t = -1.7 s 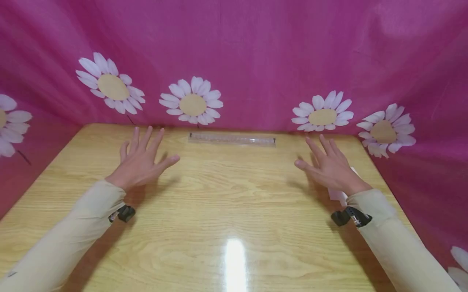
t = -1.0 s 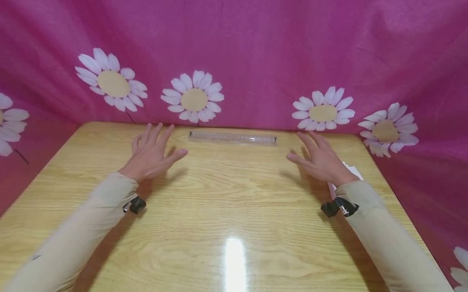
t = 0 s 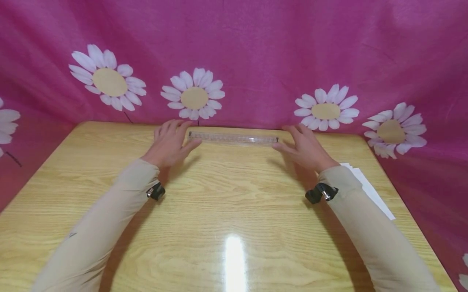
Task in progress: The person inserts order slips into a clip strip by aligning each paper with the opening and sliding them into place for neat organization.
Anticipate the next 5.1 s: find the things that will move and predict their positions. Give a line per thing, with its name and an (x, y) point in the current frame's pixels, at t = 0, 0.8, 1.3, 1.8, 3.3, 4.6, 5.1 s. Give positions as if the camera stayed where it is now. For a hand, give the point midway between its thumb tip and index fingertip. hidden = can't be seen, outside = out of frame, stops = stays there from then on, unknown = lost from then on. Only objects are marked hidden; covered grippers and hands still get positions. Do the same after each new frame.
clear plastic clip strip: (234, 139) (234, 139) (236, 138) (236, 138) (237, 141) (238, 153) (238, 157)
left hand: (202, 132) (209, 131) (211, 130) (214, 132) (210, 137) (207, 147) (208, 151)
right hand: (279, 137) (272, 136) (267, 135) (266, 137) (269, 140) (274, 150) (274, 155)

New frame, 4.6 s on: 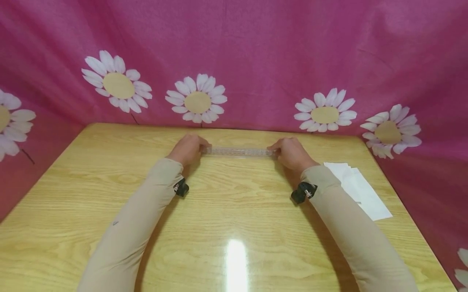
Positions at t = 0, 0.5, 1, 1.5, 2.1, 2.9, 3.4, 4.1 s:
clear plastic clip strip: (239, 152) (240, 156) (240, 160) (241, 164) stops
left hand: (209, 147) (210, 151) (209, 154) (211, 159) stops
right hand: (274, 150) (274, 155) (276, 157) (279, 160) (280, 162) (298, 154) (326, 158) (350, 165)

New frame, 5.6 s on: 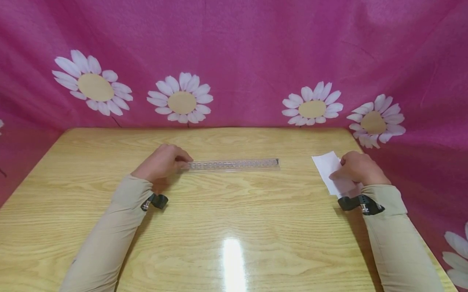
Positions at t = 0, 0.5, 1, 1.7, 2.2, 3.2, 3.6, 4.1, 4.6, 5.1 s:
white paper order slip: (331, 172) (331, 166) (331, 158) (326, 152) (322, 153) (319, 156) (313, 156) (308, 159) (305, 161) (303, 162)
right hand: (335, 175) (333, 165) (333, 156) (328, 151) (325, 154) (319, 149) (314, 150) (308, 152) (305, 153) (303, 154)

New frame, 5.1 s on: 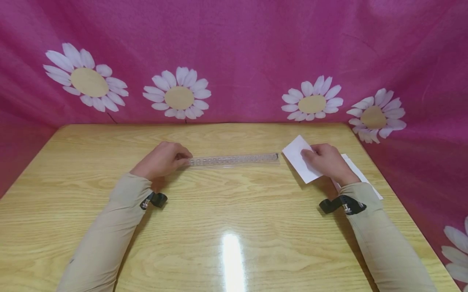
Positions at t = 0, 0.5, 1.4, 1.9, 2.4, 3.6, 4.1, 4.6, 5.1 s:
white paper order slip: (303, 159) (300, 161) (301, 161) (301, 162) (300, 163) (299, 163) (296, 167) (292, 169) (289, 171)
right hand: (303, 150) (300, 152) (302, 152) (300, 154) (300, 157) (297, 157) (295, 160) (292, 163) (290, 165)

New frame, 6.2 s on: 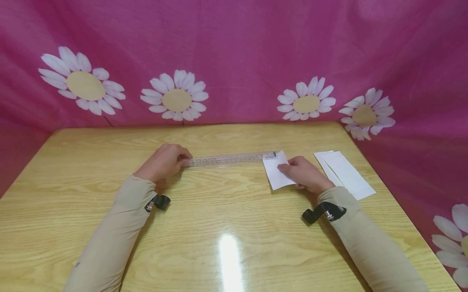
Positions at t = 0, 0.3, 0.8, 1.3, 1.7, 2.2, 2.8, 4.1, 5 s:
white paper order slip: (279, 170) (278, 170) (274, 171) (271, 172) (268, 172) (266, 171) stops
right hand: (280, 169) (280, 168) (278, 171) (275, 172) (273, 172) (272, 172) (269, 173) (266, 172) (268, 169)

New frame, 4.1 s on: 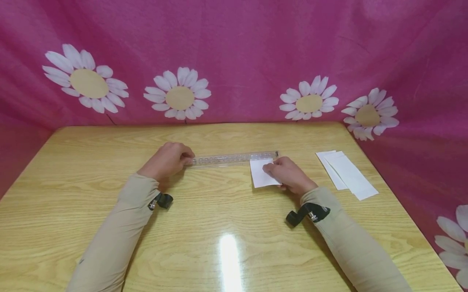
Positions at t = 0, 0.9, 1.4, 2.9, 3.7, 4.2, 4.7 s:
white paper order slip: (265, 170) (266, 170) (266, 170) (260, 169) (257, 170) (253, 171) (251, 171)
right hand: (268, 171) (270, 169) (270, 169) (265, 170) (262, 170) (257, 170) (255, 171)

